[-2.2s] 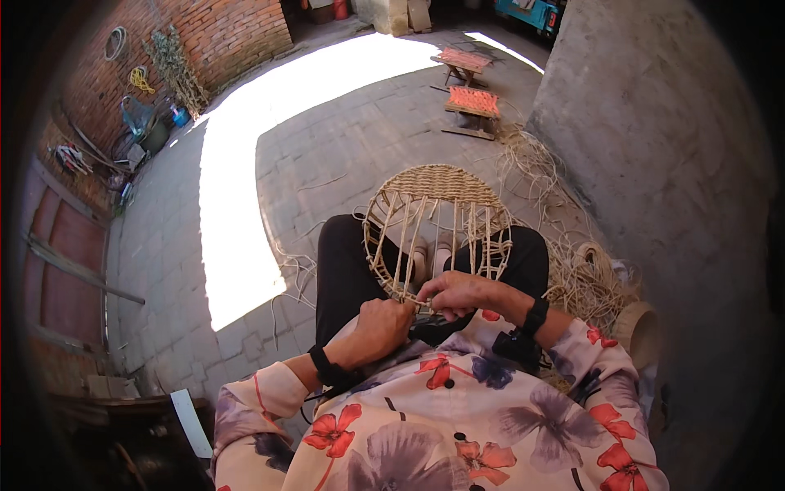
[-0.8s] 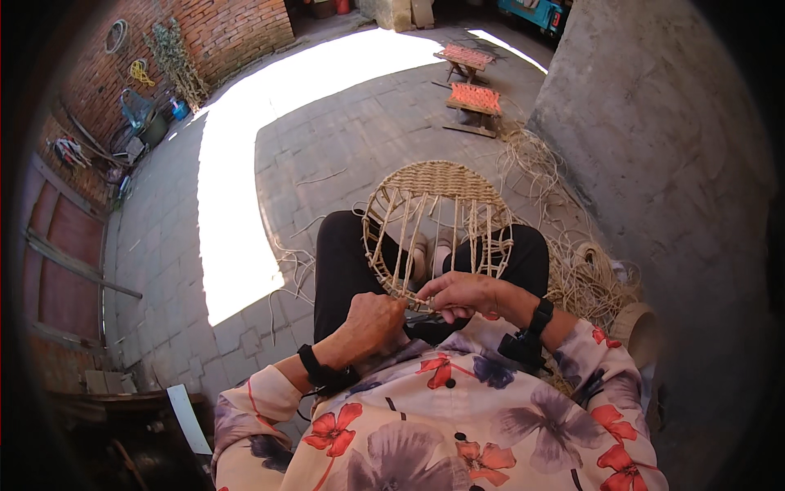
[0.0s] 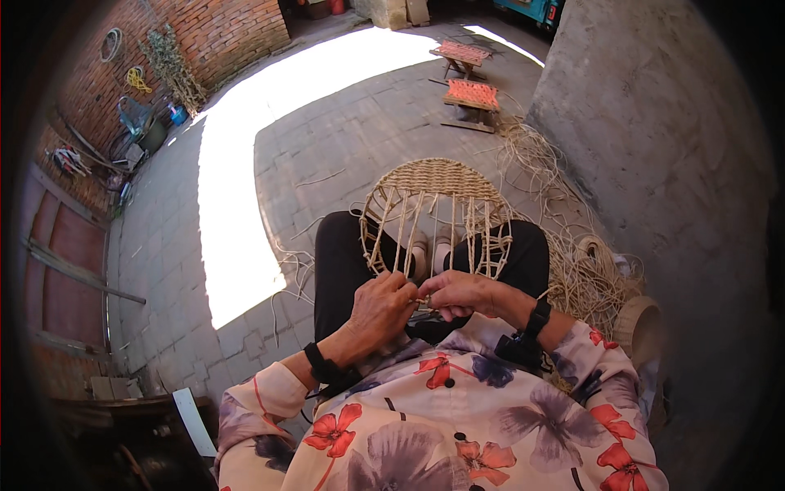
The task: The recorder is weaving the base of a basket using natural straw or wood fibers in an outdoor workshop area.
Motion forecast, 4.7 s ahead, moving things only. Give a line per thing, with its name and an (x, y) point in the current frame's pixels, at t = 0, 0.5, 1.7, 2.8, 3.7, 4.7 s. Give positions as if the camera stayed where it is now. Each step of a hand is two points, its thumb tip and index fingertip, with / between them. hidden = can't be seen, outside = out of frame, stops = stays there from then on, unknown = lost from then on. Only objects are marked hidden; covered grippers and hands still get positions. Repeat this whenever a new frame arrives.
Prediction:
long straw weaving cord: (421, 298) (455, 293) (531, 281) (499, 264) (506, 257) (498, 257)
left hand: (415, 303)/(410, 300) (415, 298)/(414, 297) (431, 288)/(420, 291) (434, 299)/(434, 284) (427, 298)/(427, 291) (421, 292)/(414, 294)
right hand: (431, 305)/(416, 303) (469, 297)/(461, 288) (464, 295)/(469, 292) (469, 289)/(470, 287) (453, 281)/(459, 288) (446, 298)/(444, 283)

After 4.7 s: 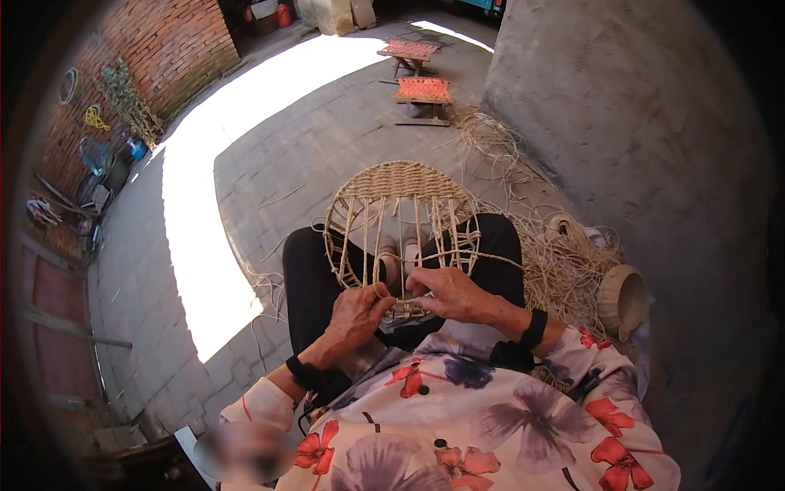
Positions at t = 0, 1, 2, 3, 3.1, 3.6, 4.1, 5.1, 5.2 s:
long straw weaving cord: (466, 253) (454, 251) (457, 249) (457, 250) (458, 249) (457, 250) (454, 250) stops
left hand: (393, 300)/(387, 302) (391, 305)/(384, 304) (392, 310)/(384, 308) (401, 300)/(392, 307) (401, 299)/(392, 306) (403, 298)/(393, 304) (399, 301)/(389, 305) (381, 307)/(375, 302) (378, 298)/(372, 295)
right hand: (419, 302)/(415, 287) (398, 297)/(393, 293) (401, 293)/(405, 288) (417, 309)/(421, 310) (416, 309)/(421, 308) (415, 307)/(411, 306) (411, 308)/(414, 300) (404, 315)/(400, 307) (405, 316)/(400, 307)

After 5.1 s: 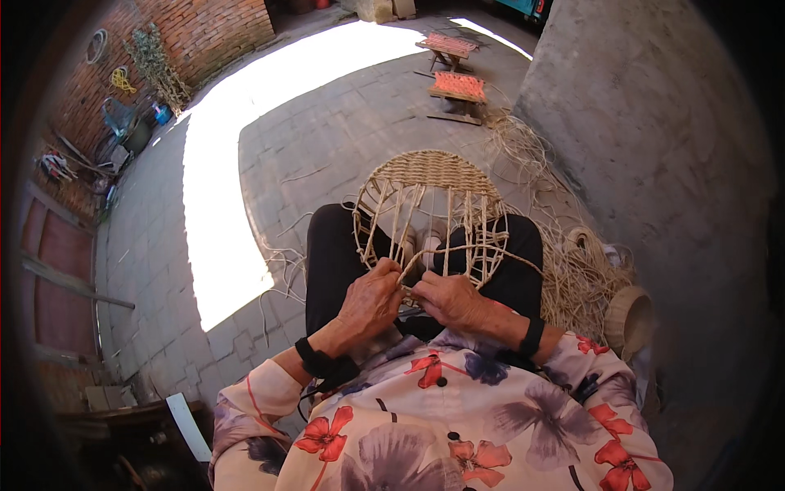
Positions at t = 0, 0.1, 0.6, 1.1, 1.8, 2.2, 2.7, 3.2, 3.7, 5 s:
long straw weaving cord: (476, 247) (476, 246) (478, 246) (478, 236) (477, 232) (480, 234) (370, 282) (387, 282) (386, 289) (376, 285)
left hand: (401, 293)/(396, 288) (399, 284)/(394, 280) (396, 316)/(403, 299) (402, 297)/(408, 292) (396, 288)/(393, 279) (394, 274)/(393, 270) (347, 295)/(343, 288) (387, 285)/(378, 283) (375, 284)/(368, 277) (368, 284)/(363, 275)
right hand: (423, 304)/(420, 295) (423, 305)/(420, 296) (418, 301)/(416, 295) (416, 295)/(417, 287) (408, 289)/(407, 279) stops

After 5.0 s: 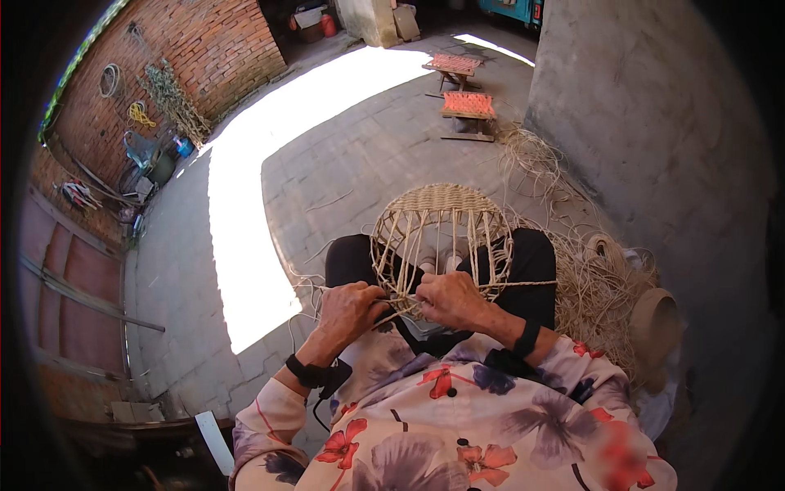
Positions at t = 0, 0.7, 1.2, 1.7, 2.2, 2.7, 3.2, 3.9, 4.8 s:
long straw weaving cord: (392, 307) (393, 307) (346, 297) (343, 295) (405, 310) (419, 304) (426, 293) (366, 281) (322, 310)
left hand: (385, 306)/(380, 298) (382, 304)/(378, 297) (265, 288)/(259, 282) (286, 295)/(281, 297) (393, 307)/(389, 297) (410, 315)/(406, 315) (422, 281)/(422, 277) (409, 323)/(414, 309) (233, 292)/(227, 296)
right hand: (424, 305)/(423, 299) (426, 306)/(429, 301) (429, 305)/(431, 301) (429, 305)/(432, 301) (430, 306)/(430, 299) (439, 308)/(433, 296) (443, 298)/(436, 288) (433, 315)/(423, 310) (420, 324)/(424, 321)

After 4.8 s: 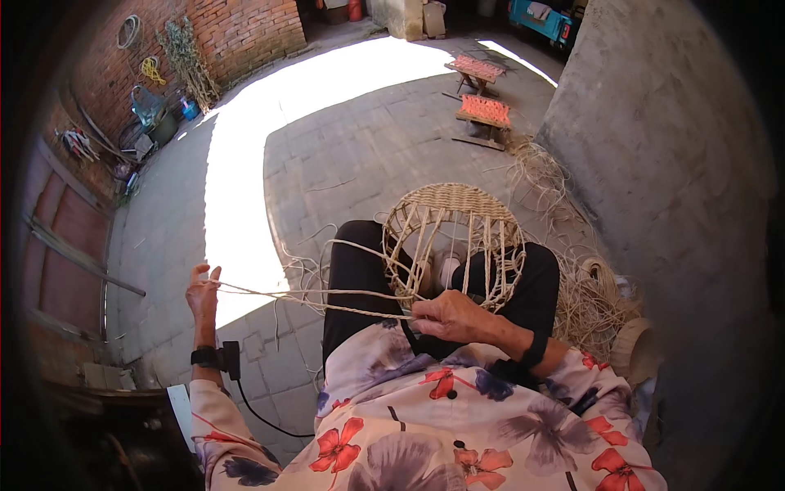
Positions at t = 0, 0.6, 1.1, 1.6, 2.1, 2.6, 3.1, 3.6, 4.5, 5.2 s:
long straw weaving cord: (325, 292) (371, 262) (332, 296) (371, 267) (409, 256) (381, 262) (384, 264) (388, 259) (417, 249) (420, 255)
left hand: (231, 259)/(223, 263) (378, 321)/(382, 302) (197, 304)/(193, 302) (377, 322)/(372, 319) (387, 290)/(394, 282) (421, 295)/(422, 292) (425, 302)/(426, 300) (422, 302)/(426, 297) (432, 304)/(430, 299) (430, 308)/(435, 304)
right hand: (426, 321)/(430, 319) (431, 286)/(429, 301) (433, 284)/(430, 301) (436, 285)/(432, 301) (447, 279)/(440, 296) (450, 279)/(443, 295) (454, 280)/(448, 296) (442, 279)/(438, 295) (465, 257)/(466, 261) (463, 274)/(458, 268)

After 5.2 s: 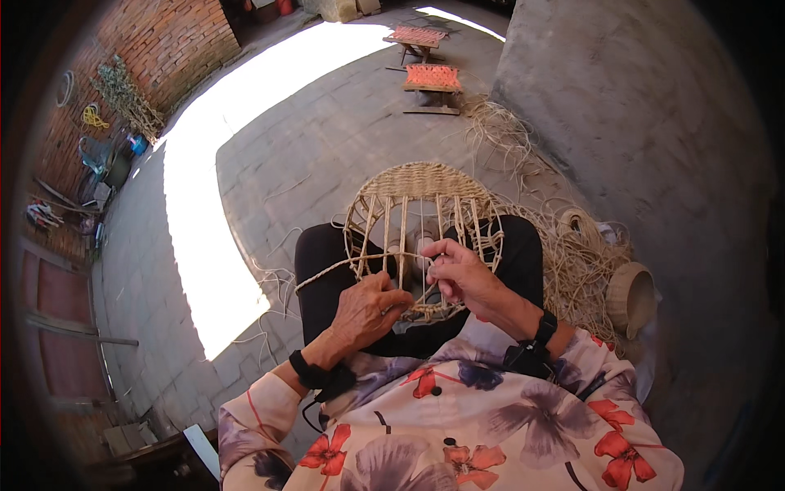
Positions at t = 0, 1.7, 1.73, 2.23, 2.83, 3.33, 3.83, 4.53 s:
long straw weaving cord: (380, 255) (504, 236) (507, 235) (509, 237) (509, 270) (509, 265) (509, 302) (526, 274)
left hand: (405, 308)/(409, 303) (435, 304)/(439, 299) (436, 303)/(439, 298) (435, 305)/(438, 300) (436, 303)/(432, 293) (444, 304)/(448, 301) (433, 301)/(439, 301) (441, 299)/(464, 285)
right hand: (431, 266)/(425, 259) (536, 287)/(538, 265) (506, 298)/(509, 279) (478, 280)/(488, 273) (461, 303)/(462, 301) (463, 315)/(471, 306) (581, 256)/(585, 260) (644, 263)/(643, 271)

